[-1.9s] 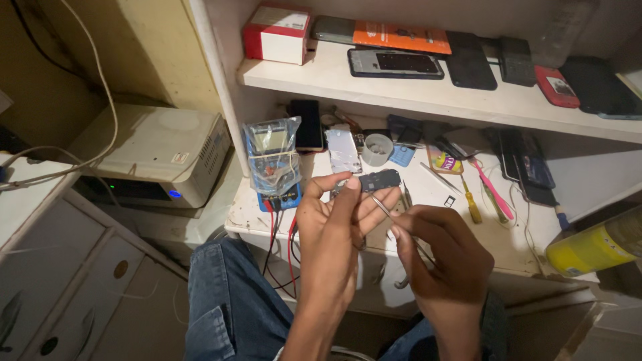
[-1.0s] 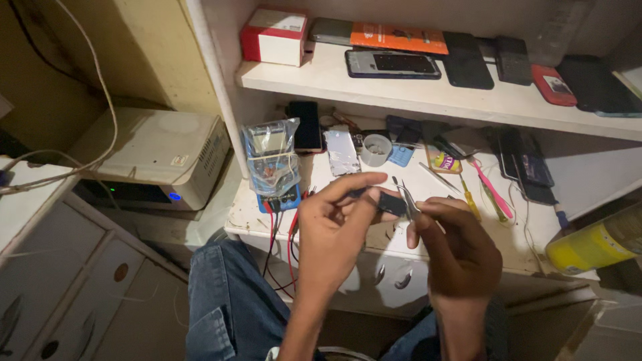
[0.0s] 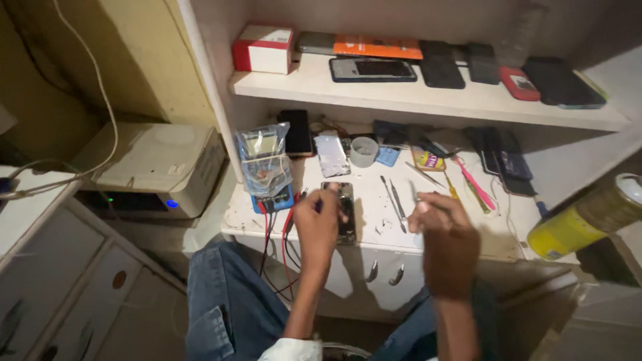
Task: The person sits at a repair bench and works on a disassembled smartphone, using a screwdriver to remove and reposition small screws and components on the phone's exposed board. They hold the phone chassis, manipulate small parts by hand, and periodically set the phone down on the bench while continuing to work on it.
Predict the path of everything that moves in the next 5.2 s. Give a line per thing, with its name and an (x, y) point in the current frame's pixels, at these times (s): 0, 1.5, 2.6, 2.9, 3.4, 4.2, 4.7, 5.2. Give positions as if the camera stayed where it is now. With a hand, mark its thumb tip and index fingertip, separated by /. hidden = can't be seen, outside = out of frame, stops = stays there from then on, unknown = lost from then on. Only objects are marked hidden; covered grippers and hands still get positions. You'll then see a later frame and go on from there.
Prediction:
black phone speaker module: (332, 193) (364, 218) (377, 213) (373, 205) (378, 204) (382, 211) stops
curved metal tweezers: (415, 198) (423, 212) stops
left hand: (334, 188)/(341, 209) (349, 210)/(360, 205) (362, 225)/(361, 221) (368, 227)/(367, 224) (371, 228)/(371, 223) (371, 230)/(368, 225) (370, 228)/(368, 222) (361, 227)/(365, 222)
right hand: (424, 209)/(419, 203) (466, 210)/(452, 187) (392, 211)/(393, 204) (374, 220)/(372, 217) (375, 222)/(372, 217) (382, 226)/(374, 220) (389, 224)/(379, 217) (387, 226)/(383, 224)

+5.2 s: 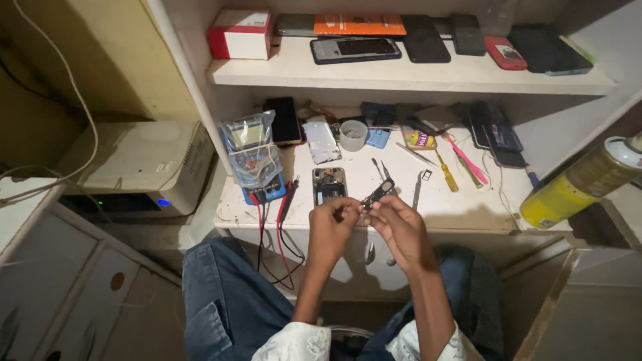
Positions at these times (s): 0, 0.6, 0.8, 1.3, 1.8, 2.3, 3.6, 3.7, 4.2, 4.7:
black phone speaker module: (378, 194) (374, 194) (370, 193) (374, 191) (375, 191) (373, 190) (360, 203) (361, 202) (356, 221) (334, 223)
left hand: (355, 209)/(359, 204) (353, 210)/(358, 210) (354, 211)/(359, 211) (352, 206)/(359, 205) (359, 209)/(362, 205) (362, 206)/(366, 207) (287, 203)/(292, 213) (296, 206)/(299, 214) (294, 208)/(299, 211) (312, 228)/(315, 228)
right hand: (382, 207)/(377, 204) (379, 207)/(373, 204) (379, 205)/(369, 196) (379, 205)/(368, 195) (383, 205)/(371, 199) (382, 204)/(367, 194) (371, 212)/(367, 209) (373, 211)/(368, 207) (356, 224)/(349, 216) (345, 227)/(342, 216)

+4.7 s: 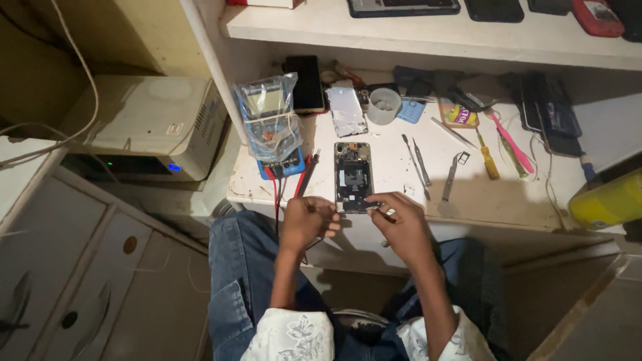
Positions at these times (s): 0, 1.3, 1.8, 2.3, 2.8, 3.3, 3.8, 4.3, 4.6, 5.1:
open smartphone chassis: (353, 178) (353, 178) (353, 178) (353, 178) (356, 175) (363, 162) stops
left hand: (332, 208)/(335, 208) (333, 211)/(336, 208) (337, 209)/(336, 205) (336, 207)/(336, 205) (346, 202)/(343, 199) (343, 203)/(345, 194) (345, 203)/(346, 192) (358, 203)/(350, 194) (363, 201)/(350, 195) (350, 194)/(354, 183)
right hand: (369, 213)/(366, 200) (367, 213)/(364, 201) (364, 213)/(361, 202) (374, 210)/(372, 202) (378, 197)/(380, 198) (381, 205)/(383, 196) (378, 203)/(378, 193) stops

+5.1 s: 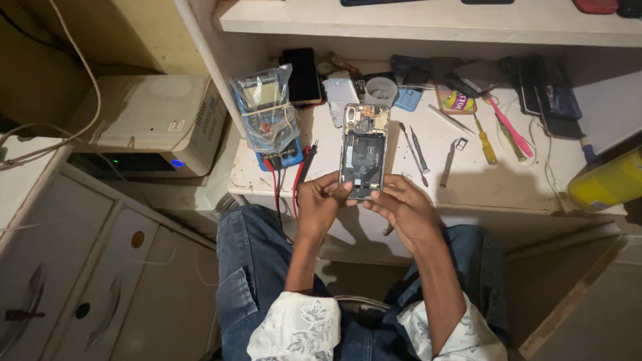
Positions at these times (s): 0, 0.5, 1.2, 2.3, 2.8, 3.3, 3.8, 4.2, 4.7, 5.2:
open smartphone chassis: (363, 151) (365, 150) (365, 152) (351, 173) (352, 162) stops
straight metal tweezers: (419, 149) (419, 149) (419, 149) (419, 149) (419, 149) (419, 149) (417, 141) (441, 129) (444, 149) (443, 148)
left hand: (349, 183)/(353, 173) (346, 184)/(355, 173) (348, 188)/(353, 171) (341, 200)/(332, 166) (337, 190)/(325, 165) (335, 179)/(333, 173) (334, 177)/(327, 173) (341, 196)/(326, 169) (342, 206)/(330, 168) (341, 213)/(330, 168)
right hand: (375, 193)/(373, 183) (381, 193)/(377, 181) (379, 194)/(378, 180) (374, 202)/(370, 186) (373, 198)/(371, 183) (389, 188)/(388, 182) (418, 153)/(429, 156) (462, 139)/(462, 141) (453, 167)/(452, 164) (450, 164)/(447, 160)

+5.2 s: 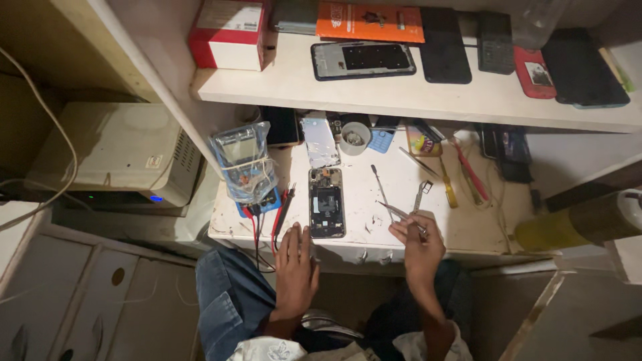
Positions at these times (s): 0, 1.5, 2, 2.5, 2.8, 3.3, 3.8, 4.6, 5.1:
straight metal tweezers: (403, 215) (361, 242) (353, 244) (354, 243) (352, 242) (346, 239) (343, 240) (345, 241) (362, 238)
left hand: (316, 265)/(306, 227) (313, 276)/(304, 243) (313, 278)/(303, 242) (312, 277)/(303, 242) (312, 275)/(304, 241) (313, 274)/(303, 242) (313, 275)/(303, 240) (303, 242)/(301, 231) (313, 248)/(312, 223)
right hand: (411, 223)/(408, 218) (372, 246)/(367, 244) (368, 248)/(363, 245) (366, 247)/(361, 244) (365, 245)/(359, 243) (357, 242)/(353, 238) (355, 244)/(350, 241) (359, 249)/(355, 245) (383, 254)/(382, 248)

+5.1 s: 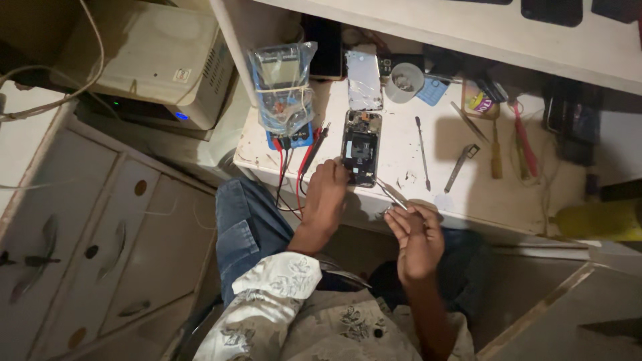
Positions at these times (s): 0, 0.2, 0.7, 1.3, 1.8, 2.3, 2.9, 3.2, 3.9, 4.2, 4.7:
straight metal tweezers: (393, 196) (401, 191) (392, 163) (383, 162) stops
left hand: (339, 196)/(343, 170) (334, 179)/(330, 169) (323, 203)/(324, 210) (342, 208)/(348, 220) (323, 195)/(338, 207) (324, 197)/(334, 212) (328, 196)/(337, 206) stops
right hand: (412, 215)/(411, 209) (414, 209)/(414, 204) (392, 171)/(392, 167) (346, 214)/(344, 210) (347, 187)/(347, 182) (342, 182)/(339, 179) (340, 182)/(338, 178) (342, 182)/(338, 178) (347, 192)/(337, 180) stops

